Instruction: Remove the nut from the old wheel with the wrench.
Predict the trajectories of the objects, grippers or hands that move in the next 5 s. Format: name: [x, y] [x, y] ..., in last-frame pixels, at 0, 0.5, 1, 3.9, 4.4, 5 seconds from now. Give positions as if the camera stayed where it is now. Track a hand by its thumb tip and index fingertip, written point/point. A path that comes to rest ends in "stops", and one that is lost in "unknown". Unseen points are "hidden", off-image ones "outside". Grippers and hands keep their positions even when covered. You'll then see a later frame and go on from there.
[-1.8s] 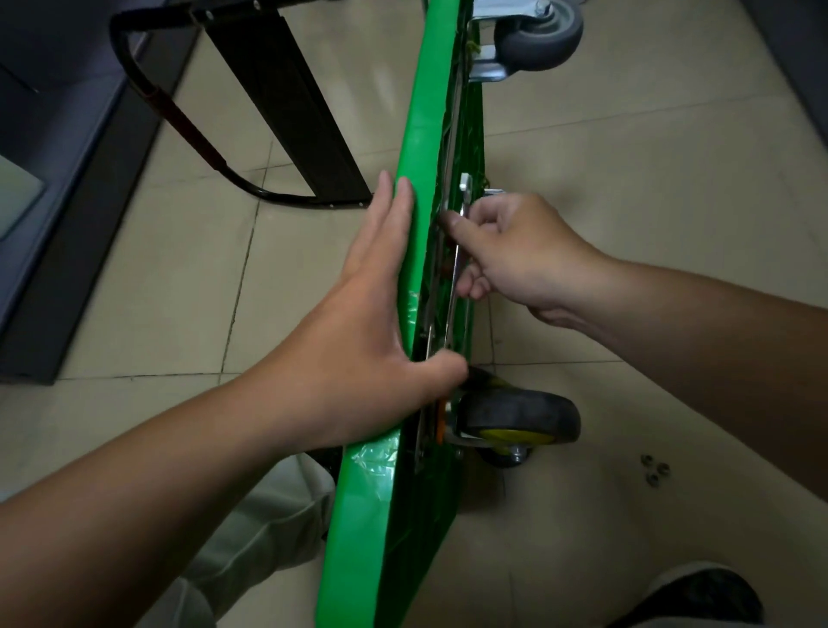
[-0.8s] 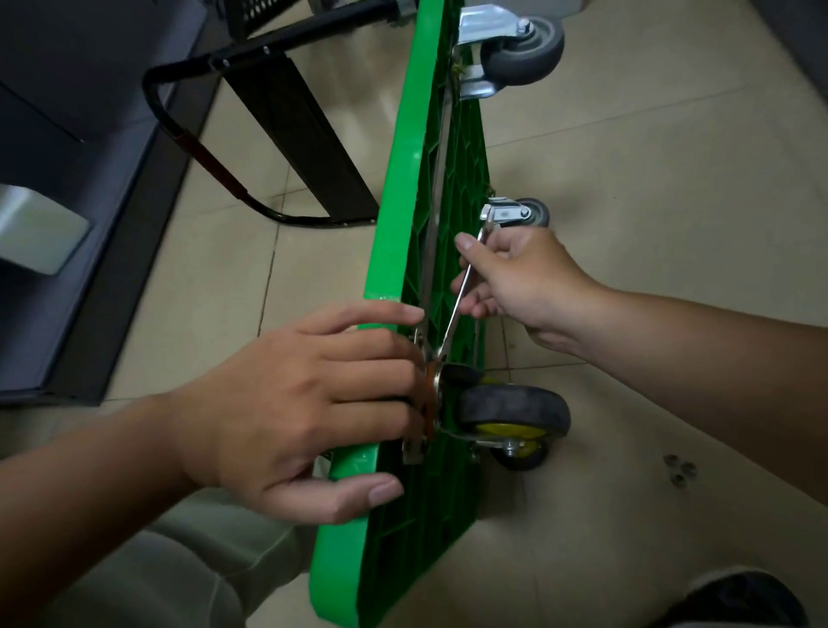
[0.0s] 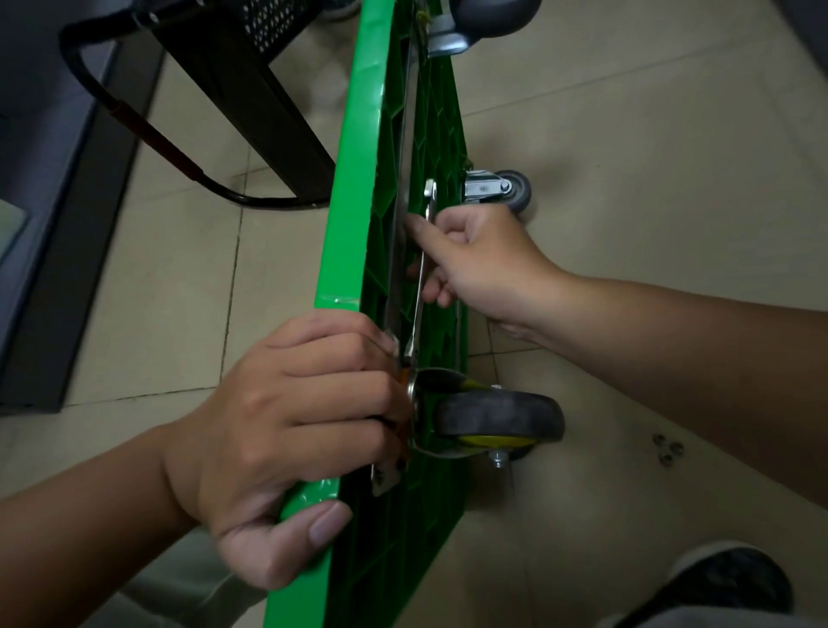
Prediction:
silver open-end wrench: [422, 274] [375, 317] [453, 257] [420, 266] [458, 264] [460, 263]
left hand: [372, 455]/[390, 444] [376, 449]/[386, 438] [371, 458]/[384, 442] [396, 486]/[407, 388] [406, 491]/[421, 391] [399, 482]/[406, 388]
right hand: [409, 222]/[418, 258] [376, 314]/[376, 282] [454, 197]/[454, 229] [403, 239]/[404, 254] [450, 212]/[446, 237] [461, 208]/[458, 240]

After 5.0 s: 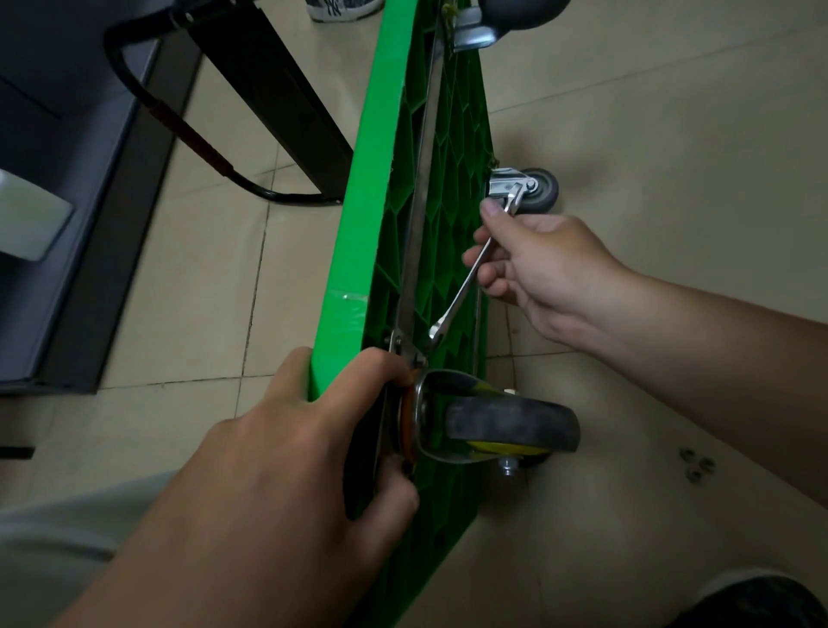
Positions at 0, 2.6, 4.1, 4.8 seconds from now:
silver open-end wrench: [479, 263] [443, 238] [436, 263] [475, 253]
left hand: [405, 485]/[417, 389] [394, 479]/[396, 424] [409, 475]/[422, 388] [418, 460]/[426, 377]
right hand: [481, 206]/[478, 238] [436, 167]/[428, 203] [424, 198]/[419, 229] [480, 180]/[467, 210]

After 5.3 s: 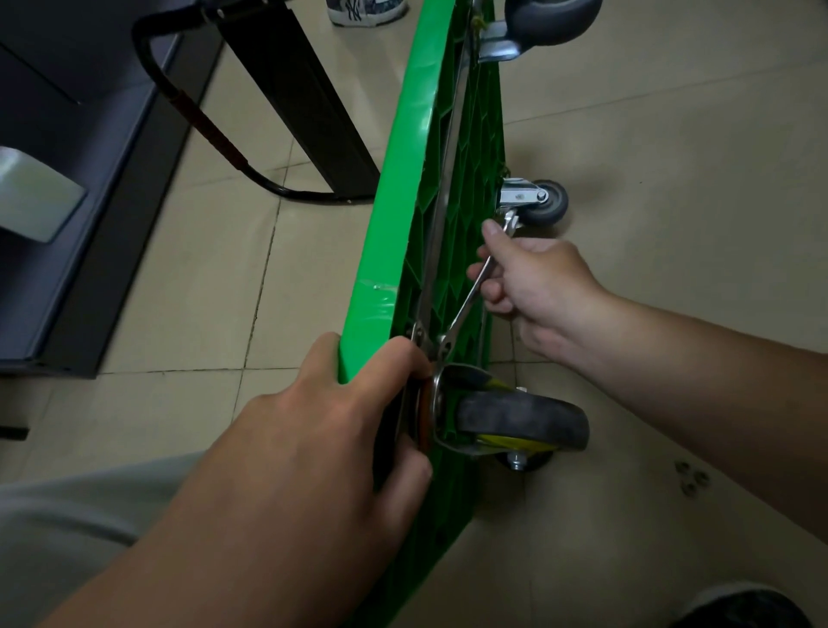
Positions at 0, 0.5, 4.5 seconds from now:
silver open-end wrench: [479, 281] [449, 262] [511, 341]
right hand: [484, 224]/[479, 254] [445, 200]/[436, 235] [441, 358]/[462, 365]

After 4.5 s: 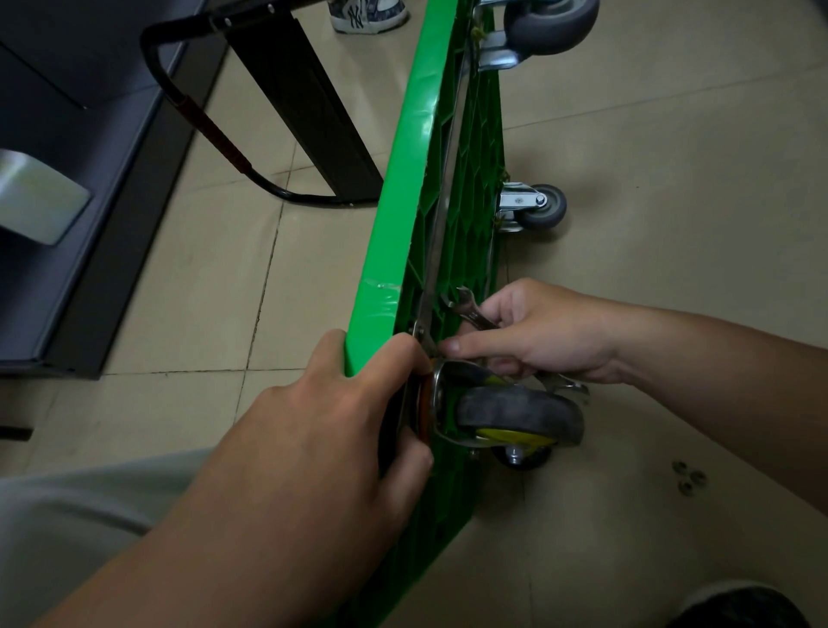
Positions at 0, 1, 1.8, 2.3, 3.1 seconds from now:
silver open-end wrench: [510, 339] [517, 360] [511, 339] [505, 334] [518, 358]
left hand: [418, 390]/[391, 378] [449, 438]/[461, 370] [446, 433]/[453, 366] [443, 436]/[449, 366] [443, 434]/[446, 365]
right hand: [442, 355]/[463, 363] [433, 357]/[462, 373] [441, 360]/[452, 358] [437, 358]/[444, 348] [436, 343]/[482, 379]

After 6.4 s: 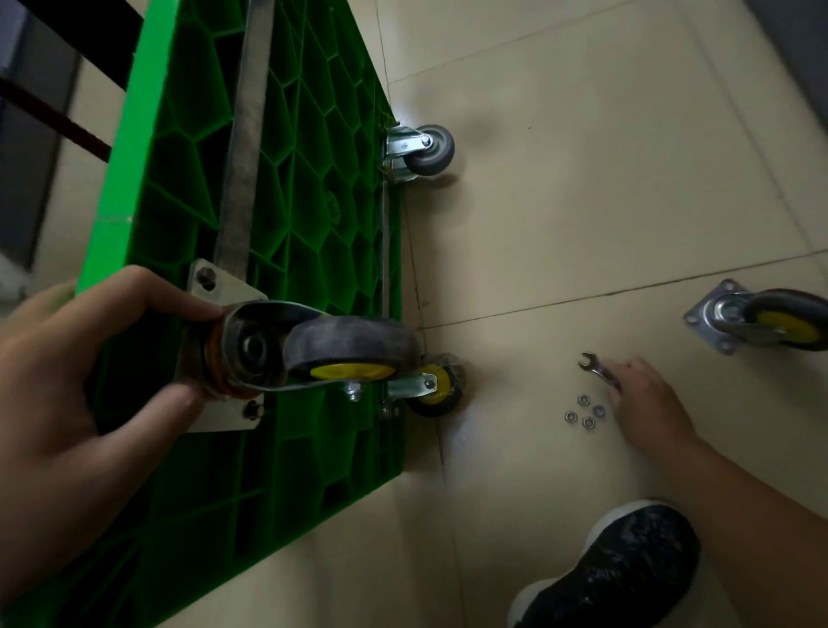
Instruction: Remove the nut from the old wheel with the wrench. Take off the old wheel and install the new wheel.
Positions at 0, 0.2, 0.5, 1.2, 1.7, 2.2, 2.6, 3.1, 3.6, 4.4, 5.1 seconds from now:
worn caster wheel with yellow hub: hidden hidden hidden [295, 353] [296, 355] [345, 358] [452, 345] [645, 346] [661, 332] [680, 347] [680, 347]
black caster wheel with yellow hub: [766, 319] [766, 319] [766, 319] [766, 319] [766, 319] [766, 319] [766, 319] [766, 319] [766, 319] [766, 319] [808, 307]

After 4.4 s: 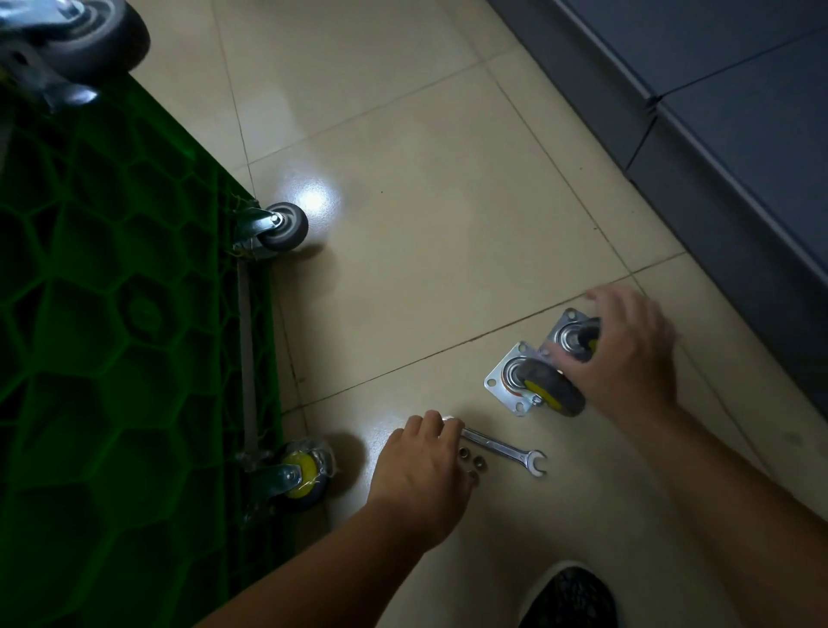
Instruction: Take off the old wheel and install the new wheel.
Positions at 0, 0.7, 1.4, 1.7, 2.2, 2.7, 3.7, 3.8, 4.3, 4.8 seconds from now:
black caster wheel with yellow hub: [585, 338] [609, 335] hidden hidden outside outside outside outside outside outside
left hand: [469, 458]/[463, 412] [451, 489]/[450, 435] unknown
right hand: [548, 348]/[587, 306] [605, 354]/[628, 335] unknown

